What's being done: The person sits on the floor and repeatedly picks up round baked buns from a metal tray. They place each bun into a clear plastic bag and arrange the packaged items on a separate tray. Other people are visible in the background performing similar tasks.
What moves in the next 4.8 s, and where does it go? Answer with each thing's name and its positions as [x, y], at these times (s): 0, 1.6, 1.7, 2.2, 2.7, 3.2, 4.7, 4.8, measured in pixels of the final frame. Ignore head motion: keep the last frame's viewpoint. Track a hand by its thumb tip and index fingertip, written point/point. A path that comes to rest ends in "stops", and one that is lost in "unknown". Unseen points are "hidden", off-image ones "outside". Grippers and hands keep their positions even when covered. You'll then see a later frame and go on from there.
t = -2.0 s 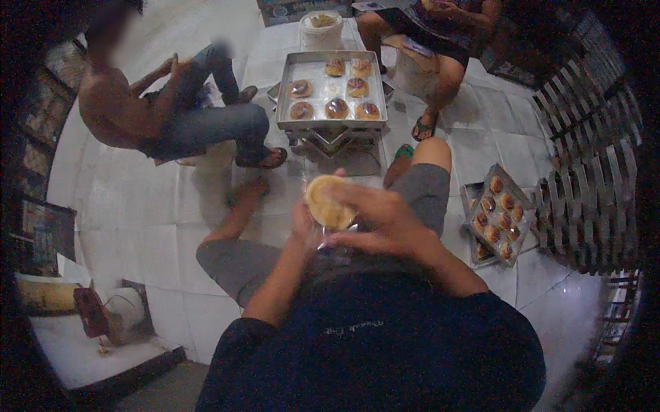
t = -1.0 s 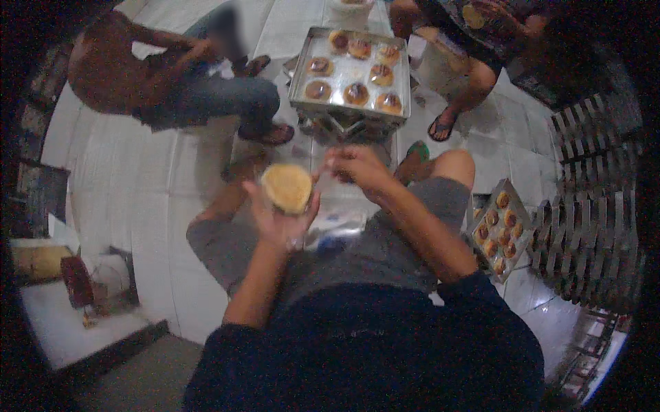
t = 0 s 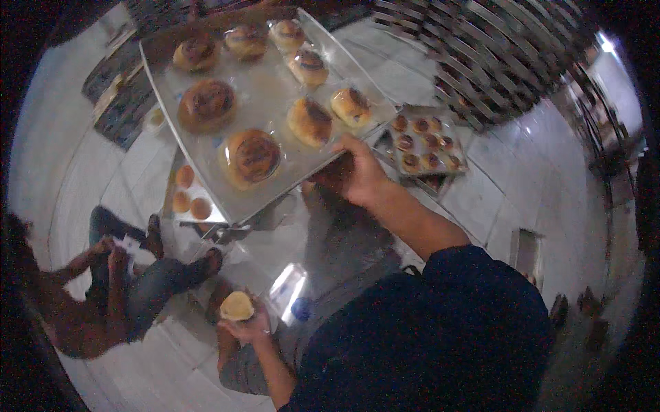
round bun in clear bag: [237, 306] [349, 227] [350, 235] [341, 252] [329, 229] [326, 250] hidden hidden
metal tray of wrapped buns: [263, 108] [429, 140] stops
left hand: [220, 322]/[231, 297] [308, 248]/[317, 241] [314, 249]/[317, 244] [310, 235]/[312, 237] [287, 236]/[290, 240] [322, 268]/[319, 267] [299, 320]/[288, 324] [303, 320]/[291, 324]
right hand: [334, 147]/[319, 141] [359, 229]/[348, 218] [359, 234]/[350, 226] [339, 218]/[339, 220] [356, 203]/[359, 206] [367, 227]/[367, 221] [293, 301]/[288, 292] [290, 297]/[286, 288]

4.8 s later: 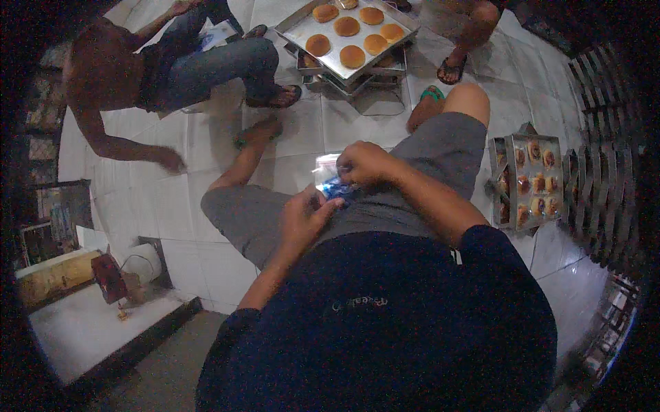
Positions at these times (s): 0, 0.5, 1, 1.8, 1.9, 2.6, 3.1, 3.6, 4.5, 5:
clear plastic bag with blue logo: hidden [320, 160] [213, 191] [217, 204] [217, 204] hidden hidden hidden hidden hidden
clear plastic bag with blue logo: [332, 185] [327, 158] [327, 127] [323, 155] [323, 153] [292, 152] [266, 212] [250, 147] [281, 123] [297, 145]
round golden bun: [352, 57] [352, 57] [352, 57] [352, 57] [352, 57] [352, 57] [349, 66] [324, 46] [336, 126] [310, 154]
left hand: [332, 205]/[318, 200] [313, 177]/[312, 175] [196, 203]/[208, 216] [208, 213]/[199, 217] [216, 213]/[203, 211] [281, 144]/[286, 158] [252, 193]/[262, 204] [231, 141]/[248, 144] [320, 142]/[287, 124] [281, 149]/[309, 134]
right hand: [340, 177]/[341, 166] [342, 157]/[333, 147] [355, 133]/[356, 137] [343, 147]/[347, 150] [345, 143]/[348, 147] [336, 121]/[350, 126] [346, 55]/[356, 54] [322, 41]/[325, 49] [339, 145]/[336, 125] [326, 168]/[322, 135]

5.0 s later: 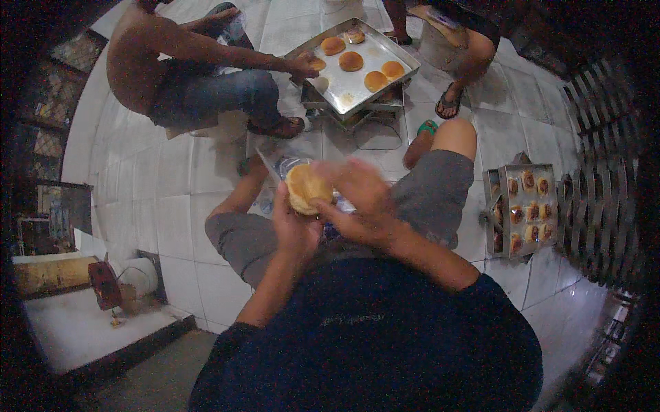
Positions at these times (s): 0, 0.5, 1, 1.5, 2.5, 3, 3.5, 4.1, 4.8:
clear plastic bag with blue logo: [297, 180] [333, 175] [340, 191] [364, 192] [410, 202] [388, 215] [355, 115] [325, 77] [325, 77]
round golden bun: [308, 188] [333, 166] [344, 172] [369, 173] [414, 204] [384, 210] [353, 115] [325, 77] [325, 77]
round golden bun: [375, 80] [375, 80] [375, 80] [375, 80] [375, 80] [375, 80] [375, 80] [375, 80] [375, 99]
left hand: [282, 183]/[308, 169] [306, 198]/[328, 210] [290, 161]/[355, 143] [326, 159]/[388, 157] [385, 159]/[380, 170] [374, 214]/[370, 213] [258, 187]/[258, 185] [252, 215]/[254, 218] [260, 159]/[260, 162]
right hand: [322, 203]/[319, 173] [352, 176]/[357, 169] [350, 237]/[354, 229] [401, 268]/[391, 231] [456, 178]/[452, 184] [449, 224]/[449, 223] [358, 89]/[355, 82] [379, 149]/[381, 143] [381, 97]/[381, 87]

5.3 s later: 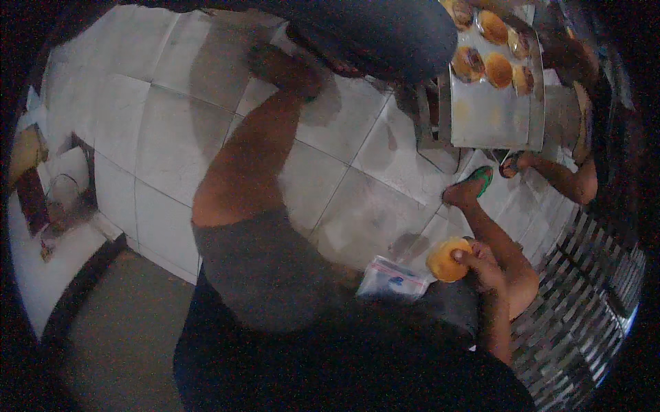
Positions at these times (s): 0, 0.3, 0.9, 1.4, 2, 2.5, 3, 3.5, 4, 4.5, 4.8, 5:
clear plastic bag with blue logo: hidden hidden [392, 339] [476, 350] [462, 374] [448, 308] [416, 256] [380, 261] [447, 324] [453, 328] [443, 341] [444, 354]
round golden bun: [450, 260] [464, 251] [475, 362] [485, 358] [472, 347] [461, 338] [454, 349] [434, 355] [487, 331] [459, 335] [442, 355] [450, 362]
left hand: [303, 71]/[300, 71] [277, 101]/[276, 97] [375, 346]/[401, 338] [471, 366]/[479, 324] [450, 384]/[491, 360] [445, 313]/[438, 305] [418, 261]/[418, 252] [381, 248]/[383, 264] [430, 331]/[433, 304] [425, 341]/[425, 290] [421, 352]/[430, 320] [423, 365]/[430, 338]
right hand: [461, 252]/[452, 245] [476, 253]/[468, 245] [482, 369]/[496, 349] [475, 361]/[473, 351] [473, 374]/[471, 367] [463, 339]/[486, 332] [470, 359]/[465, 336] [444, 367]/[444, 335] [475, 341]/[489, 314] [427, 350]/[449, 326] [436, 357]/[456, 349] [455, 362]/[463, 356]

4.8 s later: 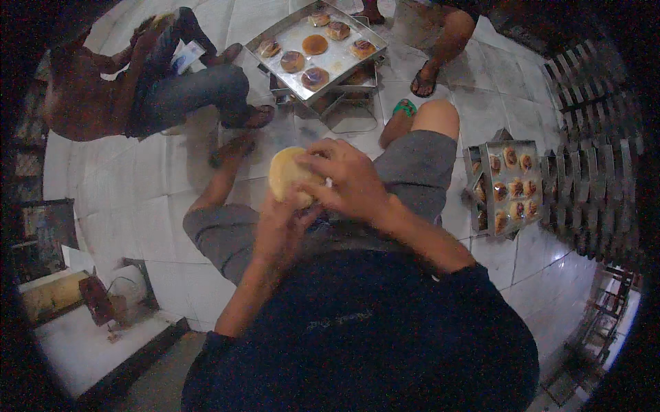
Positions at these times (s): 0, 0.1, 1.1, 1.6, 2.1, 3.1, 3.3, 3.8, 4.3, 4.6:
clear plastic bag with blue logo: [297, 170] [305, 179] [305, 191] [325, 164] [325, 178] [408, 215] [400, 198] [397, 177] [405, 195] [385, 157]
round golden bun: [295, 176] [305, 175] [305, 191] [325, 160] [328, 165] [409, 212] [400, 203] [401, 177] [408, 196] [387, 159]
left hand: [283, 188]/[296, 173] [302, 204]/[307, 186] [293, 190]/[309, 173] [311, 175]/[317, 190] [288, 142]/[337, 132] [328, 172]/[398, 180] [373, 177]/[369, 173] [359, 137]/[358, 146] [373, 202]/[364, 201] [348, 172]/[343, 163]
right hand: [304, 187]/[302, 162] [315, 174]/[316, 163] [317, 198]/[324, 186] [344, 153]/[349, 151] [347, 163]/[360, 113] [409, 225]/[417, 184] [432, 189]/[428, 181] [437, 158]/[441, 170] [429, 201]/[435, 196] [383, 172]/[392, 149]

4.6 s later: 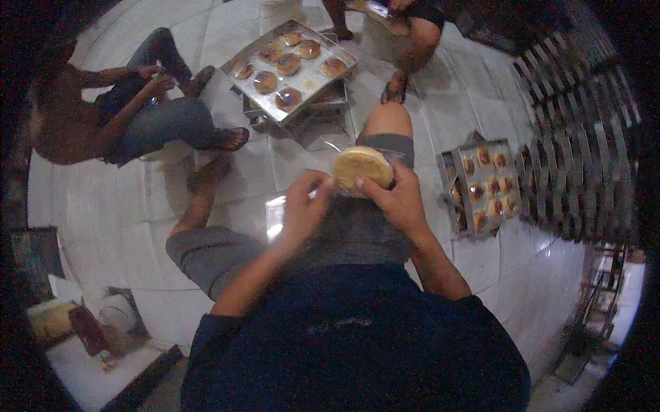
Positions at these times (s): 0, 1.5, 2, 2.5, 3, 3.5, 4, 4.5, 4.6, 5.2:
metal tray of golden buns: [289, 69] [476, 109] [507, 185] [497, 185] [491, 186] stops
clear plastic bag with blue logo: hidden hidden hidden hidden hidden hidden [292, 226] [291, 227] [291, 225] [260, 174]
left hand: [326, 186]/[320, 178] [193, 227]/[176, 231] [243, 237]/[231, 229] [280, 229]/[280, 218] [281, 226]/[279, 219] [280, 231]/[275, 227] [276, 224]/[267, 215] [278, 225]/[272, 216] [279, 225]/[267, 212] [255, 196]/[265, 184]
right hand: [360, 184]/[367, 160] [486, 218]/[484, 207] [488, 191]/[480, 193] [472, 196]/[478, 198] [298, 216]/[296, 195] [302, 223]/[299, 203] [302, 213]/[302, 205] [299, 211]/[296, 201] [301, 206]/[299, 197] [309, 163]/[306, 161]

